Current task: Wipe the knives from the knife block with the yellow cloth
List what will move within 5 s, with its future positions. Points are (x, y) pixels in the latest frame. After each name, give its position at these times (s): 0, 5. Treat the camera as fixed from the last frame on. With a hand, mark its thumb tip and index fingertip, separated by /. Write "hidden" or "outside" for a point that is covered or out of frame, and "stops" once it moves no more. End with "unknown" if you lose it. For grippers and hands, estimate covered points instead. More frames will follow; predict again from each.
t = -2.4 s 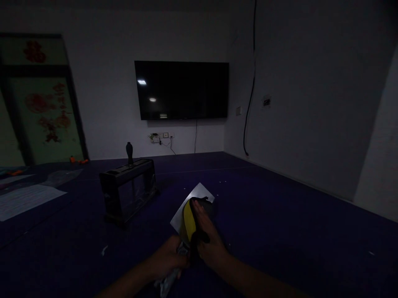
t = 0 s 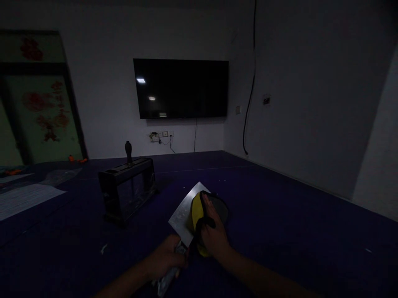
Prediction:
left hand: (185, 267)/(187, 258) (176, 221)/(180, 234)
right hand: (204, 221)/(202, 197) (200, 232)/(199, 233)

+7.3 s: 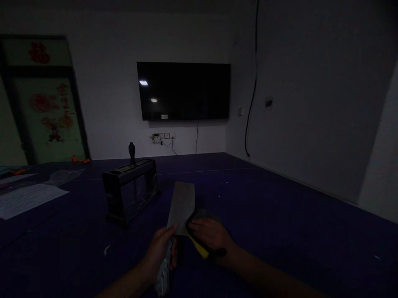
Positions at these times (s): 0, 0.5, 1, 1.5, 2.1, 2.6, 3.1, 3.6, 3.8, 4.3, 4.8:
steel cleaver: (179, 219) (178, 219) (178, 219) (179, 219) (183, 223) (186, 227) (186, 227) (186, 227) (188, 229) (188, 228) (184, 225)
yellow and grey cloth: (203, 234) (202, 232) (201, 232) (202, 231) (206, 228) (209, 221) (209, 222) (209, 221) (213, 220) (212, 220) (206, 226)
left hand: (177, 222)/(178, 243) (177, 222)/(178, 242) (176, 222)/(176, 243) (177, 223)/(178, 244) (180, 227)/(178, 248) (183, 230)/(181, 247) (183, 231)/(182, 249) (183, 231)/(183, 248) (185, 233)/(183, 251) (185, 232)/(181, 253) (183, 229)/(179, 251)
right hand: (199, 243)/(187, 234) (198, 243)/(187, 228) (198, 245)/(186, 228) (201, 240)/(188, 225) (203, 232)/(194, 213) (209, 223)/(203, 201) (209, 224)/(202, 202) (210, 222)/(203, 202) (214, 219)/(208, 197) (214, 220)/(208, 198) (203, 234)/(191, 219)

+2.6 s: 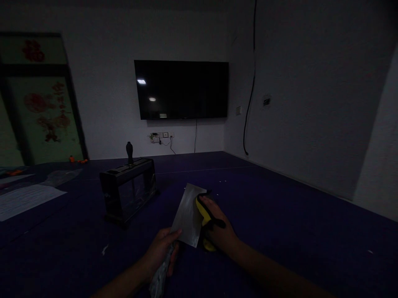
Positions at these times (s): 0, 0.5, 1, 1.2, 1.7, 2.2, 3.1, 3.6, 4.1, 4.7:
yellow and grey cloth: (207, 219) (207, 220) (208, 219) (212, 218) (211, 218) (204, 224) (201, 223) (200, 231) (200, 227) (205, 221)
left hand: (181, 228)/(179, 245) (182, 229)/(180, 247) (182, 229)/(181, 246) (183, 231)/(182, 249) (183, 230)/(180, 251) (181, 227)/(178, 249) (179, 227)/(178, 250) (178, 223)/(178, 247) (179, 225)/(176, 252) (174, 220)/(177, 257)
right hand: (207, 221)/(201, 200) (208, 222)/(201, 201) (208, 220)/(201, 200) (212, 217)/(206, 195) (212, 218)/(206, 196) (201, 232)/(190, 218) (198, 237)/(187, 218) (194, 244)/(184, 239) (197, 239)/(185, 229) (203, 233)/(192, 211)

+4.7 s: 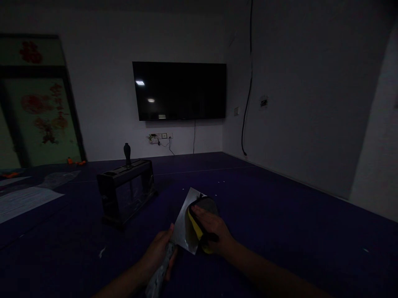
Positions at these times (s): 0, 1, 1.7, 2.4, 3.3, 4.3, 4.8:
right hand: (201, 235)/(190, 212) (204, 223)/(197, 203) (205, 221)/(201, 201) (207, 217)/(203, 198) (206, 227)/(198, 206) (207, 221)/(196, 204) (204, 224)/(190, 211)

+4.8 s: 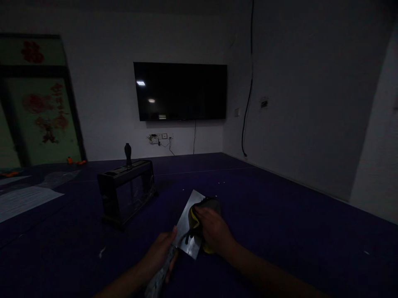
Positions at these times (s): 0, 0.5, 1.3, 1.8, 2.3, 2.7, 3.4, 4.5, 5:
steel cleaver: (185, 232) (195, 202) (198, 198) (198, 199) stops
yellow and grey cloth: (205, 223) (199, 227) (198, 225) (198, 229) stops
left hand: (172, 224)/(175, 261) (180, 232)/(184, 249) (174, 224)/(177, 259) (173, 224)/(177, 259) (175, 225)/(177, 260) (175, 225)/(177, 260) (173, 223)/(181, 255) (176, 225)/(179, 257) (175, 224)/(185, 250)
right hand: (204, 225)/(191, 211) (192, 252)/(176, 244) (191, 249)/(174, 237) (190, 252)/(172, 240) (189, 252)/(172, 241) (189, 249)/(174, 238) (191, 254)/(173, 240) (191, 251)/(173, 237) (193, 246)/(175, 233)

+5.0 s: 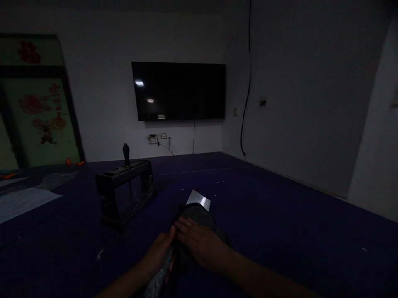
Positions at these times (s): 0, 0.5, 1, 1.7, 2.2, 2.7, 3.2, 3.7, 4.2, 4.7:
steel cleaver: (198, 201) (197, 197) (198, 202) (178, 223) (178, 218) (194, 197) (195, 198) (185, 245) (187, 246) (190, 249)
yellow and grey cloth: (197, 230) (196, 226) (197, 232) (199, 226) (194, 224) (192, 229) (194, 229) (198, 218) stops
left hand: (173, 224)/(184, 251) (175, 226)/(181, 243) (175, 228)/(178, 259) (164, 219)/(170, 252) (171, 224)/(177, 256) (174, 225)/(185, 238) (176, 225)/(183, 246) (172, 228)/(176, 267) (176, 230)/(174, 271) (187, 245)/(184, 258)
right hand: (191, 247)/(173, 234) (193, 237)/(179, 224) (188, 253)/(172, 244) (206, 224)/(194, 214) (201, 228)/(187, 216) (190, 244)/(173, 226) (197, 241)/(175, 225) (201, 218)/(188, 202) (201, 219)/(189, 203) (199, 221)/(187, 206)

